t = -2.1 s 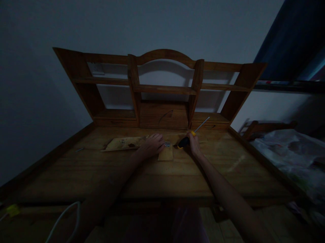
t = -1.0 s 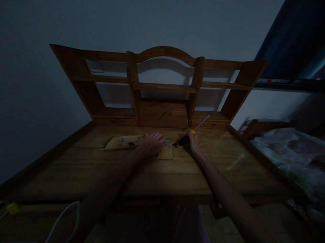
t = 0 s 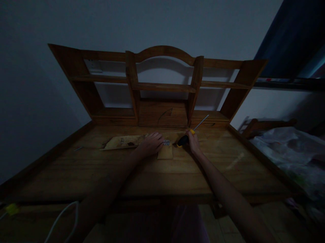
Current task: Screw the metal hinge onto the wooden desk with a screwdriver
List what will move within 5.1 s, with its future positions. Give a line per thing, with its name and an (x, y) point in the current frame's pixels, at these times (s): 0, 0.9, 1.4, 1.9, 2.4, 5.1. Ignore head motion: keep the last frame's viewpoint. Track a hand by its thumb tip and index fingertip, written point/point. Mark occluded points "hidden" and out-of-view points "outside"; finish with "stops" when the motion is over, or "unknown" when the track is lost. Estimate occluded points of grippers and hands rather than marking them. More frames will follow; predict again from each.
left hand: (164, 143)/(162, 144) (166, 143)/(162, 142) (166, 143)/(162, 142) (164, 144)/(162, 144) (164, 143)/(161, 145) (161, 135)/(158, 137)

